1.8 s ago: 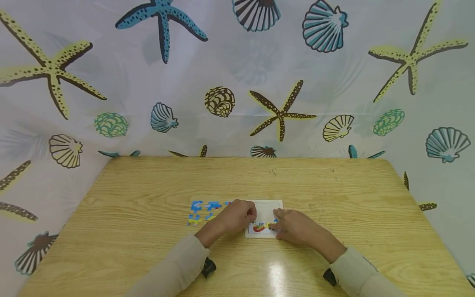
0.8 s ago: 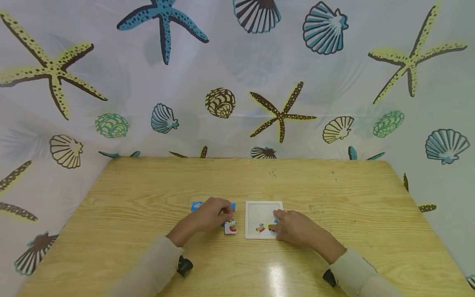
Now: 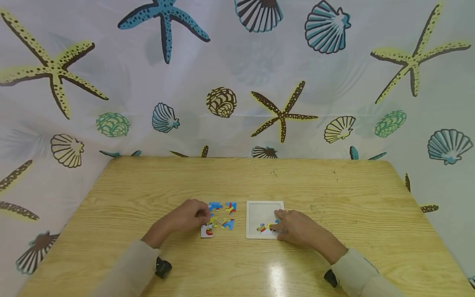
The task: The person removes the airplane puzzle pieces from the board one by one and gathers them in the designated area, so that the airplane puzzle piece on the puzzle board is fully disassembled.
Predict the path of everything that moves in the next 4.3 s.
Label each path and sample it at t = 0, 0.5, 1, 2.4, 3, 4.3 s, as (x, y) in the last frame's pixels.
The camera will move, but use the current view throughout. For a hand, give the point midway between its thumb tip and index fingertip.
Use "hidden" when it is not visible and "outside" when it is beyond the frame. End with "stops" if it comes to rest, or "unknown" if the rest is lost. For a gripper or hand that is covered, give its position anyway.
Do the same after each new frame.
white puzzle piece with red airplane nose: (207, 232) (199, 234) (191, 238) stops
left hand: (199, 213) (193, 215) (187, 218) (197, 218) (220, 213) (247, 220)

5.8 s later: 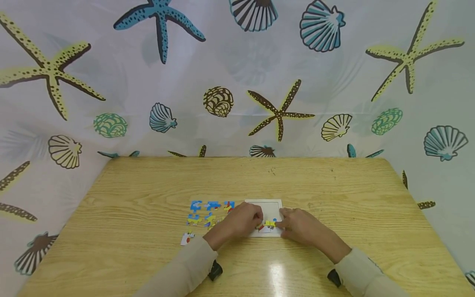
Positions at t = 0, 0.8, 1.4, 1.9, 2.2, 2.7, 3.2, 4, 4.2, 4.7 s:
white puzzle piece with yellow and red wing: (263, 228) (263, 227) (249, 227) (232, 225) (227, 224) (217, 226) (211, 232) (208, 239) stops
left hand: (247, 213) (245, 213) (232, 212) (218, 210) (213, 210) (204, 211) (200, 216) (198, 221) stops

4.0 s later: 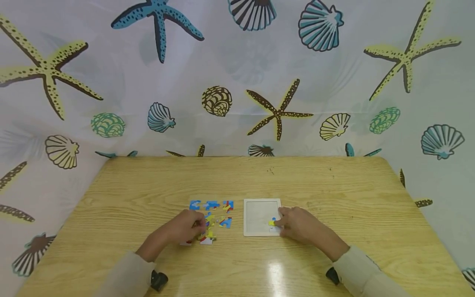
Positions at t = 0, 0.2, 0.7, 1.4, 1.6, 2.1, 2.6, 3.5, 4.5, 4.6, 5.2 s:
left hand: (197, 221) (197, 222) (197, 222) (206, 219) (212, 217) (224, 216) (236, 217) (254, 218) (258, 219) (258, 219) (258, 214)

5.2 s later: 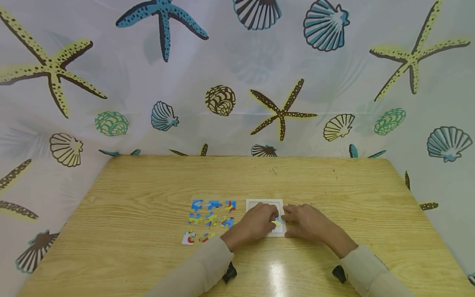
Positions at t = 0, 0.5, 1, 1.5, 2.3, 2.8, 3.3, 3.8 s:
white puzzle piece with yellow patch and blue tab: (277, 225) (277, 226) (273, 226) (259, 228) (235, 228) (229, 232) (227, 238) (224, 240)
left hand: (261, 214) (262, 210) (258, 211) (245, 212) (224, 211) (219, 215) (216, 220) (216, 222)

